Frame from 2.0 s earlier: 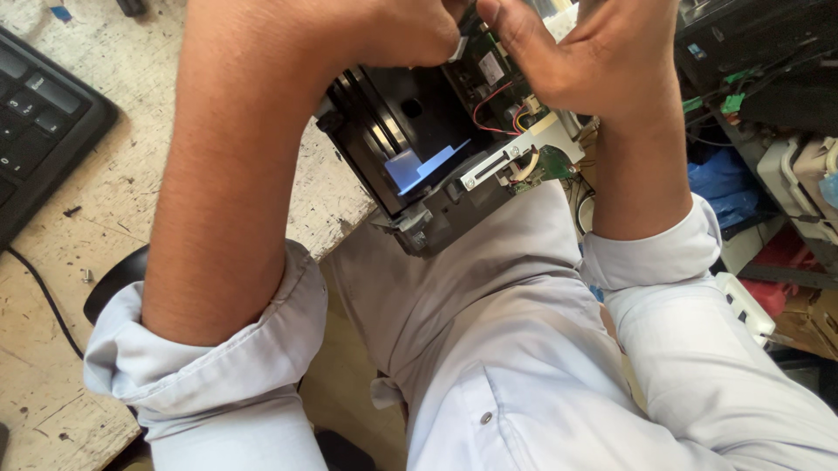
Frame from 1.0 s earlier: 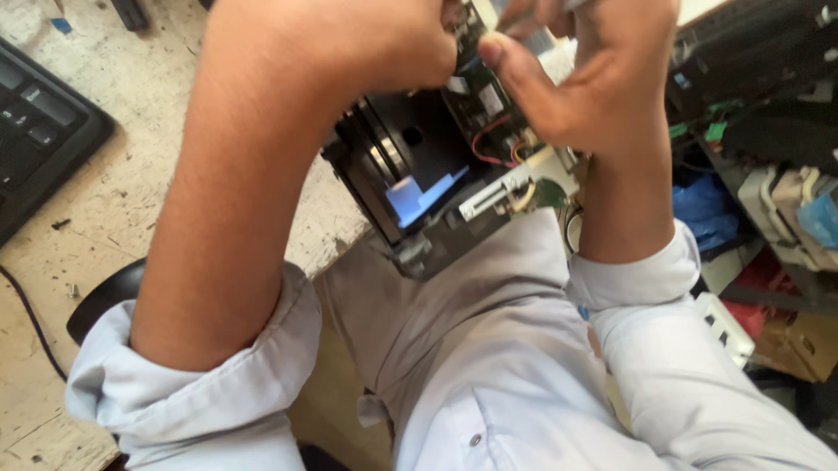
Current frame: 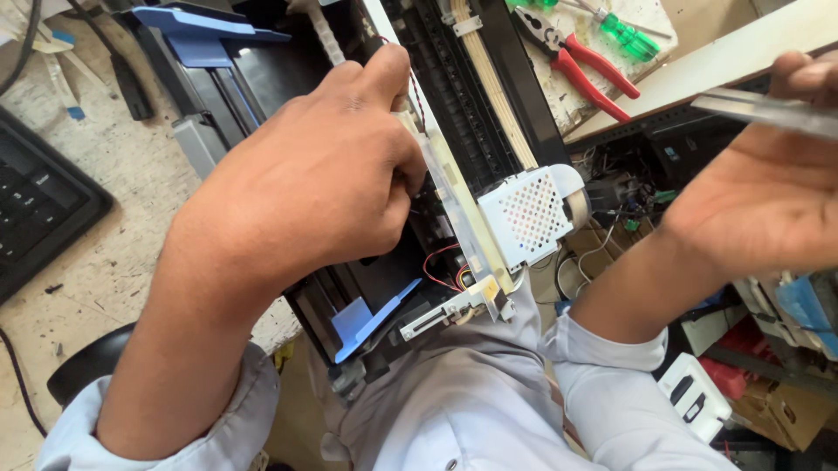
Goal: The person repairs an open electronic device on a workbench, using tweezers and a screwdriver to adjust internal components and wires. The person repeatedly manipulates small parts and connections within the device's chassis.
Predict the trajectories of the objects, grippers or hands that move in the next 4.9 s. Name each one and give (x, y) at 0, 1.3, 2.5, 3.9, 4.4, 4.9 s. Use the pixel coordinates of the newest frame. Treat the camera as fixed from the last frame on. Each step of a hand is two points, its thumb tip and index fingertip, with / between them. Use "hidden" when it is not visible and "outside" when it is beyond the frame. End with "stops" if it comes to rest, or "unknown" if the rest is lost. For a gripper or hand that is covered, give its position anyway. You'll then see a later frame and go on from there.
metal tweezers: (773, 113) hidden (405, 282) (433, 276) (407, 278) (424, 286)
green-handled screwdriver: (621, 33) (570, 236) (391, 222) (402, 215) (390, 217) (399, 219)
left hand: (392, 195)/(400, 191) (369, 219)/(390, 198) (384, 222)/(419, 185) (381, 221)/(441, 159) (397, 216)/(429, 165) (382, 224)/(443, 160)
right hand: (756, 113)/(753, 108) (644, 145)/(703, 74) (369, 270)/(329, 230) (387, 265)/(357, 219) (377, 261)/(340, 226) (395, 266)/(360, 232)

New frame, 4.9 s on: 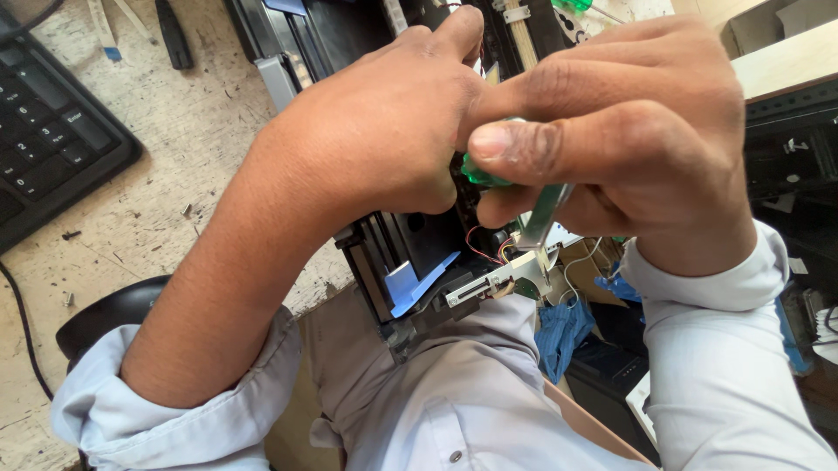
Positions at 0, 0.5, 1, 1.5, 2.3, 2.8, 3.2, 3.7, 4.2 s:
metal tweezers: (543, 215) (695, 236) outside outside outside (664, 173) (616, 176) (807, 163) (585, 262)
green-handled screwdriver: (484, 167) hidden hidden hidden hidden outside (640, 117) stops
left hand: (437, 187)/(505, 126) (449, 163)/(470, 160) (450, 182)/(465, 161) (472, 182)/(476, 155) (493, 171)/(498, 147) (496, 175)/(499, 149) (497, 174)/(499, 151) (496, 179)/(502, 153) (490, 178)/(494, 147)
right hand: (495, 205)/(505, 146) (606, 237)/(603, 148) (709, 215)/(681, 89) (723, 205)/(670, 72) (734, 129)/(764, 11) outside (651, 123)/(669, 132) outside/(813, 149) (517, 277)/(536, 236)

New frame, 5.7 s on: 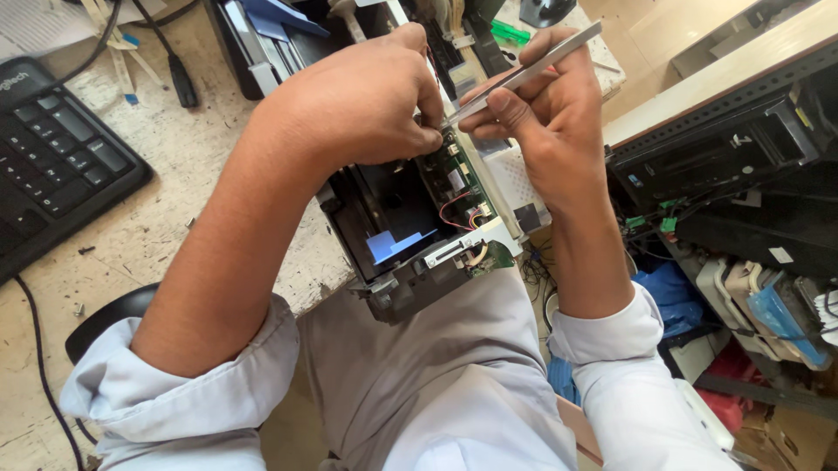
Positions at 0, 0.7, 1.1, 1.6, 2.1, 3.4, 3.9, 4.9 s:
metal tweezers: (524, 73) (523, 75) (525, 79) (523, 81) (519, 82) (510, 94) (477, 105) (460, 150)
left hand: (429, 142)/(429, 133) (434, 144)/(431, 130) (431, 143)/(429, 127) (432, 143)/(428, 127) (434, 145)/(430, 131) (404, 150)/(409, 134) (405, 140)/(416, 115) (426, 139)/(413, 101)
right hand: (496, 87)/(526, 55) (493, 87)/(528, 63) (497, 87)/(531, 66) (498, 88)/(532, 67) (496, 88)/(529, 69) (482, 108)/(511, 81) (461, 123)/(477, 113) (460, 154)/(455, 148)

